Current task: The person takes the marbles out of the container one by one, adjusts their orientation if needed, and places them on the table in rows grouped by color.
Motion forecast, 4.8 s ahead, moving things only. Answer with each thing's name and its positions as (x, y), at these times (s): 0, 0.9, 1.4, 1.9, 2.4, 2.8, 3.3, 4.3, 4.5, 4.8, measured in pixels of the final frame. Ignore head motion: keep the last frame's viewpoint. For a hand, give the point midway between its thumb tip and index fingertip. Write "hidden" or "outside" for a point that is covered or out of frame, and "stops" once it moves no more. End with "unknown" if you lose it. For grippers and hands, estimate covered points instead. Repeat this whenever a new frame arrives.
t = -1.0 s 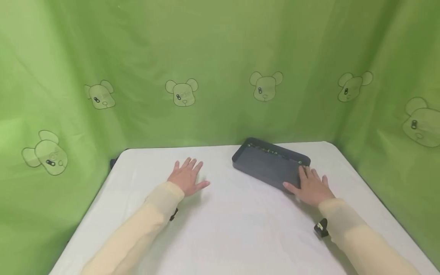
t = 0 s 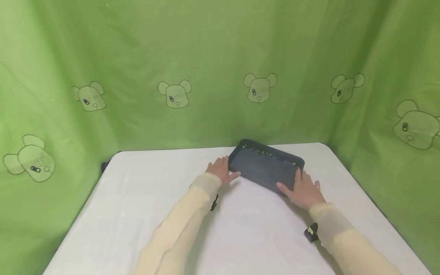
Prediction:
dark gray tray: (266, 166) (262, 168) (255, 171) (249, 176) (246, 179) stops
left hand: (243, 164) (240, 167) (234, 174) (229, 185) (228, 195) (228, 198) stops
right hand: (299, 176) (297, 176) (291, 177) (287, 178) unknown

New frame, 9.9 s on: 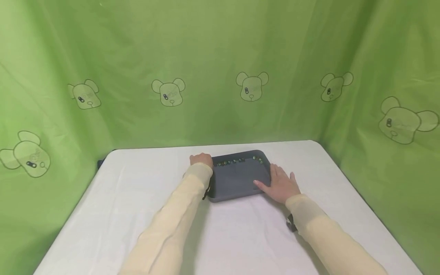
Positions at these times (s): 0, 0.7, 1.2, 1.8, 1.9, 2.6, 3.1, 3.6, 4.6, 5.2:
green glass marble: hidden hidden (158, 179) (153, 188) (154, 189) (158, 201) (156, 203) (157, 202) (188, 169) (190, 168)
left hand: (219, 168) (204, 162) (170, 181) (164, 187) (166, 188) (169, 200) (168, 203) (169, 201) (198, 169) (201, 168)

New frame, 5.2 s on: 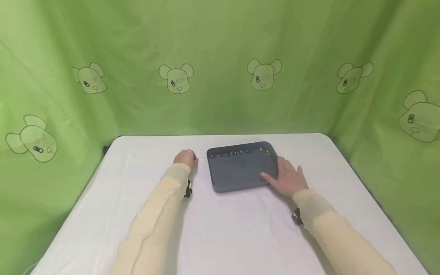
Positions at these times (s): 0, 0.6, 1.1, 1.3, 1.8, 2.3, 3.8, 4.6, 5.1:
green glass marble: (212, 156) (212, 156) (212, 156) (212, 156) (212, 156) hidden hidden hidden (196, 150)
left hand: (207, 160) (208, 157) (208, 156) (209, 153) (219, 149) (222, 151) (227, 158) (225, 151) (208, 150)

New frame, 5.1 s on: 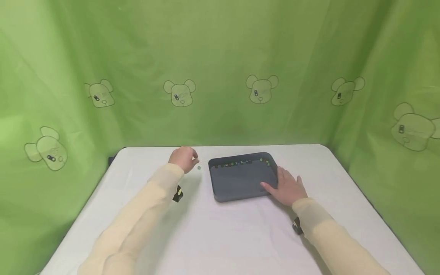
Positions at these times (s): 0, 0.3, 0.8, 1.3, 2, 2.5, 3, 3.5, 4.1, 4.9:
green glass marble: (197, 159) (187, 165) (197, 170) (198, 170) (197, 171) (197, 171) (197, 171) (197, 172) (197, 171) hidden
left hand: (209, 159) (200, 164) (208, 169) (210, 171) (208, 173) (208, 173) (208, 173) (209, 173) (209, 172) (226, 161)

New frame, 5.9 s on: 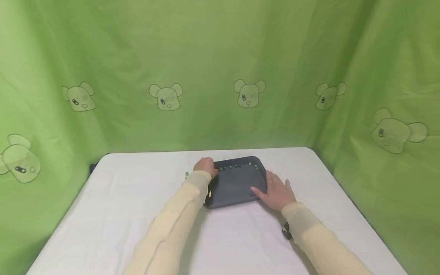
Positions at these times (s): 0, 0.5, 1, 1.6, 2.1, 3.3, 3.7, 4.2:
left hand: (227, 171) (226, 170) (227, 171) (228, 169) (225, 168) (194, 186) (199, 184) (198, 184)

